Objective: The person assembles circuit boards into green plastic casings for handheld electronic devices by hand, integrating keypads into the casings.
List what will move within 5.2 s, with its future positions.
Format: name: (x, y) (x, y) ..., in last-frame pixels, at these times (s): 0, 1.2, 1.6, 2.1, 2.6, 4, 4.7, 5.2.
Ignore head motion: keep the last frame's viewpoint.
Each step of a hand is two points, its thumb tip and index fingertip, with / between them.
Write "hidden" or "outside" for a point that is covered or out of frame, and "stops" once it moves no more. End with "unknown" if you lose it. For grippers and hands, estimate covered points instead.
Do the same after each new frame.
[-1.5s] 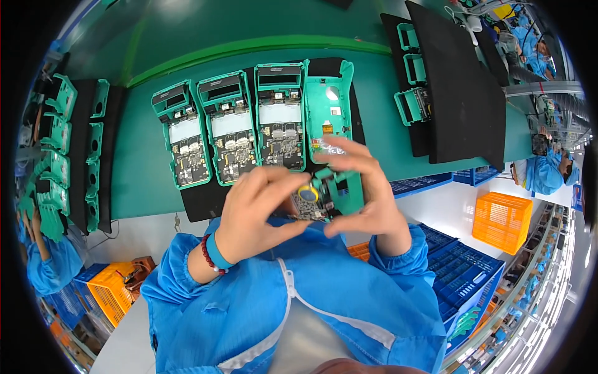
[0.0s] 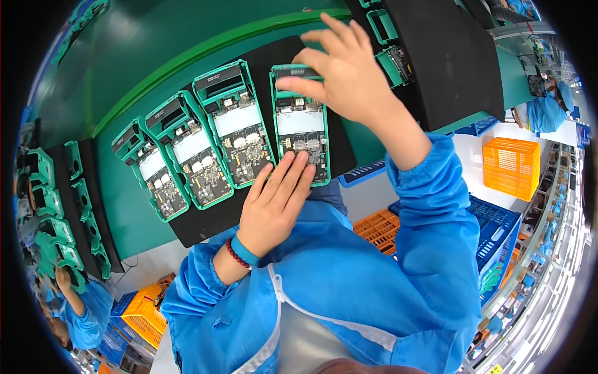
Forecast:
circuit board with green bracket: (301, 129) (243, 171) (244, 172) (309, 133) (311, 103) (100, 47) (100, 19) (100, 19)
green device casing: (301, 126) (247, 174) (248, 174) (308, 130) (310, 98) (101, 49) (104, 16) (104, 16)
green casing with circuit board: (151, 170) (151, 170) (151, 170) (151, 170) (151, 170) (117, 125) (93, 88) (93, 88)
green casing with circuit board: (191, 151) (191, 151) (191, 151) (191, 151) (191, 151) (108, 97) (95, 59) (95, 59)
green casing with circuit board: (235, 123) (235, 123) (235, 123) (235, 123) (235, 123) (99, 74) (99, 36) (99, 36)
black foam mat: (245, 159) (245, 159) (245, 159) (245, 159) (245, 159) (141, 75) (113, 47) (113, 47)
black foam mat: (61, 210) (61, 210) (61, 210) (61, 210) (61, 210) (61, 210) (61, 210) (72, 192)
green casing with keypad: (64, 254) (64, 254) (64, 254) (64, 254) (64, 254) (64, 254) (64, 254) (70, 244)
green casing with keypad: (54, 231) (54, 231) (54, 231) (54, 231) (54, 231) (54, 231) (54, 231) (64, 218)
green casing with keypad: (47, 200) (47, 200) (47, 200) (47, 200) (47, 200) (47, 200) (47, 200) (60, 182)
green casing with keypad: (39, 166) (39, 166) (39, 166) (39, 166) (39, 166) (39, 166) (39, 166) (55, 152)
left hand: (296, 194)/(311, 168) (187, 198)/(227, 181) (189, 197)/(232, 178) (300, 210)/(308, 182) (162, 189)/(130, 177) (142, 117)/(171, 102) (107, 188)/(96, 168) (87, 263)/(90, 257)
right hand: (283, 90)/(306, 62) (257, 208)/(292, 122) (258, 209)/(294, 125) (343, 135)/(329, 106) (336, 101)/(348, 78) (241, 75)/(236, 51) (243, 89)/(235, 78) (248, 79)/(241, 73)

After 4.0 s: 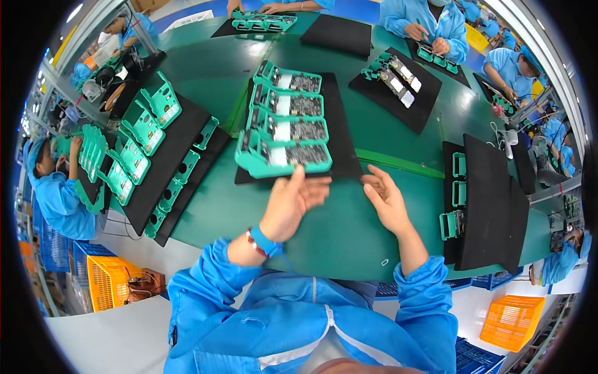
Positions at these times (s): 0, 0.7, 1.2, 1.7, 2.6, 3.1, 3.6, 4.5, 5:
circuit board with green bracket: (295, 81) (289, 48) (289, 48) (289, 48) (289, 48) (289, 48) hidden hidden hidden
green device casing: (290, 80) (288, 46) stops
green casing with circuit board: (285, 156) (263, 103) stops
green casing with circuit board: (288, 129) (274, 79) stops
green casing with circuit board: (288, 104) (281, 61) stops
black foam mat: (304, 131) (287, 84) stops
black foam mat: (161, 157) (161, 157) (161, 143) (153, 140) (336, 233) (336, 226) stops
green casing with keypad: (118, 182) (118, 182) (122, 171) (113, 166) (292, 205) (297, 202) (294, 200) (294, 198) (297, 208)
green casing with keypad: (131, 159) (131, 159) (138, 151) (130, 141) (330, 215) stops
green casing with keypad: (145, 131) (145, 131) (154, 124) (150, 116) (367, 212) (369, 217) stops
green casing with keypad: (163, 103) (163, 103) (173, 98) (168, 92) (403, 207) (401, 219) (401, 225) stops
circuit board with green bracket: hidden hidden hidden hidden hidden hidden hidden (485, 239) (350, 245)
left hand: (297, 165)/(318, 171) (235, 185)/(234, 162) (123, 200)/(129, 199) (132, 201)/(120, 179) (264, 248)/(257, 209) (312, 253)/(314, 244) (306, 248)/(304, 241) (303, 247)/(301, 238) (352, 271)/(339, 223)
right hand: (367, 185)/(370, 165) (363, 195)/(361, 185) (367, 190)/(365, 183) (370, 187)/(367, 180) (407, 250)/(415, 224) (359, 264)/(368, 253) (471, 269)/(457, 264) (489, 244)/(482, 248) (338, 281)/(351, 274)

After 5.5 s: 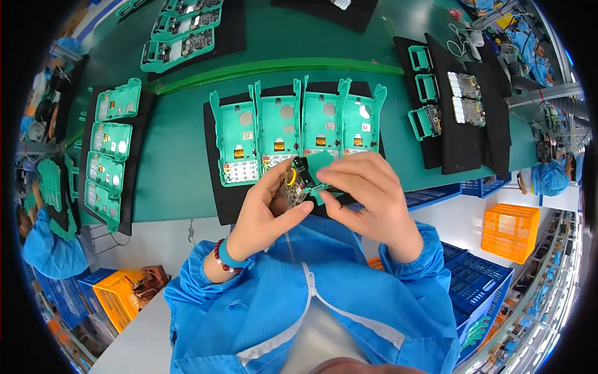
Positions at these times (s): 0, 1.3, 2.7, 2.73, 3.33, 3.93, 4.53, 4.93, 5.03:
circuit board with green bracket: (299, 185) (311, 201) (317, 198) (317, 197) (314, 203) (309, 221) (300, 223) (294, 219) (295, 219)
left hand: (307, 207)/(293, 160) (306, 203)/(307, 195) (305, 208)/(308, 198) (306, 208)/(308, 198) (300, 216)/(306, 203) (290, 241)/(305, 231) (284, 247)/(299, 235) (286, 238)/(297, 232) (288, 238)/(298, 232)
right hand: (328, 194)/(327, 175) (330, 202)/(334, 184) (317, 205)/(325, 187) (317, 206)/(324, 190) (312, 219)/(325, 204) (320, 249)/(322, 232) (317, 252)/(320, 239) (317, 239)/(320, 230) (319, 238)/(321, 228)

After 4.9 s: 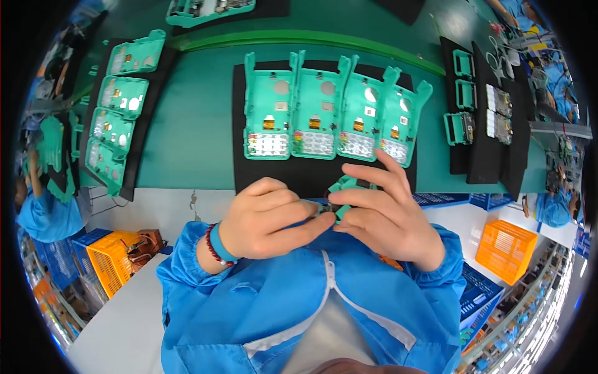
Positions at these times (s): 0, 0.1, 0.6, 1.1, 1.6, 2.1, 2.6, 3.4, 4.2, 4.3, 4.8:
circuit board with green bracket: (322, 206) (323, 206) (309, 206) (310, 206) (306, 200) (320, 200) (305, 213) (291, 111) (275, 120) (273, 119) (272, 115)
left hand: (310, 224)/(326, 220) (312, 225)/(327, 221) (298, 230)/(323, 224) (299, 233)/(324, 227) (303, 224)/(324, 222) (318, 220)/(335, 215) (298, 175)/(313, 170) (270, 177)/(272, 166) (261, 177)/(266, 165) (257, 178)/(268, 159) (257, 179)/(274, 157)
right hand: (344, 230)/(350, 221) (345, 229)/(351, 220) (347, 237)/(361, 223) (348, 234)/(370, 222) (351, 222)/(369, 217) (352, 216)/(372, 209) (332, 245)/(310, 197) (291, 92)/(302, 67) (266, 104)/(281, 73) (256, 107)/(276, 77) (244, 80)/(272, 55)

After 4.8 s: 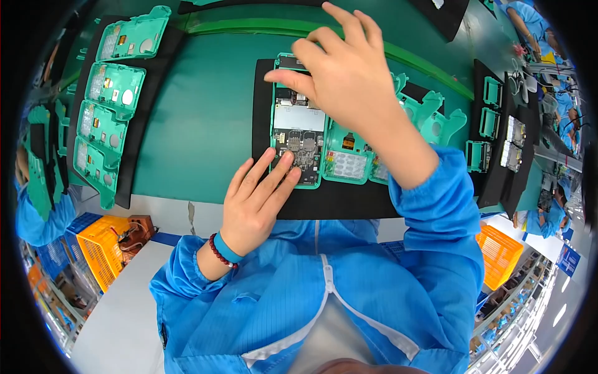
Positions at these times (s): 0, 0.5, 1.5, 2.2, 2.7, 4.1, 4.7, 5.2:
green casing with keypad: (300, 126) (298, 126) (301, 105) (278, 157) (300, 181) (316, 178) (306, 119) (300, 109)
circuit board with green bracket: (300, 126) (298, 123) (299, 108) hidden hidden hidden (309, 118) (303, 108)
left hand: (274, 192)/(295, 171) (313, 185)/(319, 153) (308, 174)/(309, 147) (200, 193)/(227, 162) (206, 209)/(236, 176) (224, 200)/(256, 162) (299, 181)/(311, 163) (299, 175)/(305, 152)
right hand: (272, 82)/(308, 56) (274, 82)/(303, 53) (344, 143)/(331, 123) (281, 179)/(332, 76) (277, 213)/(350, 124) (345, 194)/(374, 114) (330, 71)/(332, 58) (311, 60)/(322, 43)

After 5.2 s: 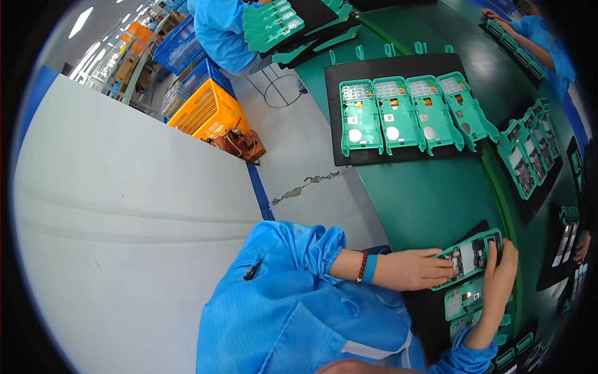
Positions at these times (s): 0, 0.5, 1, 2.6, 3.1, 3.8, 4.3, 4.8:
green casing with keypad: (467, 258) (465, 260) (467, 259) (432, 280) (439, 288) (476, 254) (464, 246) (469, 260)
green casing with keypad: (467, 296) (467, 296) (467, 296) (467, 296) (467, 296) (464, 284) (458, 275) (458, 275)
green casing with keypad: (467, 325) (467, 325) (467, 325) (467, 325) (467, 325) (473, 309) (467, 301) (467, 301)
circuit board with green bracket: (467, 259) (465, 261) (467, 260) hidden hidden (475, 250) (461, 248) (467, 262)
circuit board with green bracket: outside outside outside outside outside outside outside (491, 373)
left hand: (427, 284)/(444, 278) (423, 288)/(442, 282) (430, 288)/(444, 282) (393, 241)/(418, 245) (396, 240)/(420, 249) (433, 275)/(453, 265) (422, 279)/(434, 276) (423, 285)/(439, 283)
right hand: (495, 244)/(504, 239) (484, 231)/(492, 234) (488, 229)/(498, 233) (424, 303)/(485, 281) (451, 305)/(483, 283) (433, 308)/(447, 306) outside outside

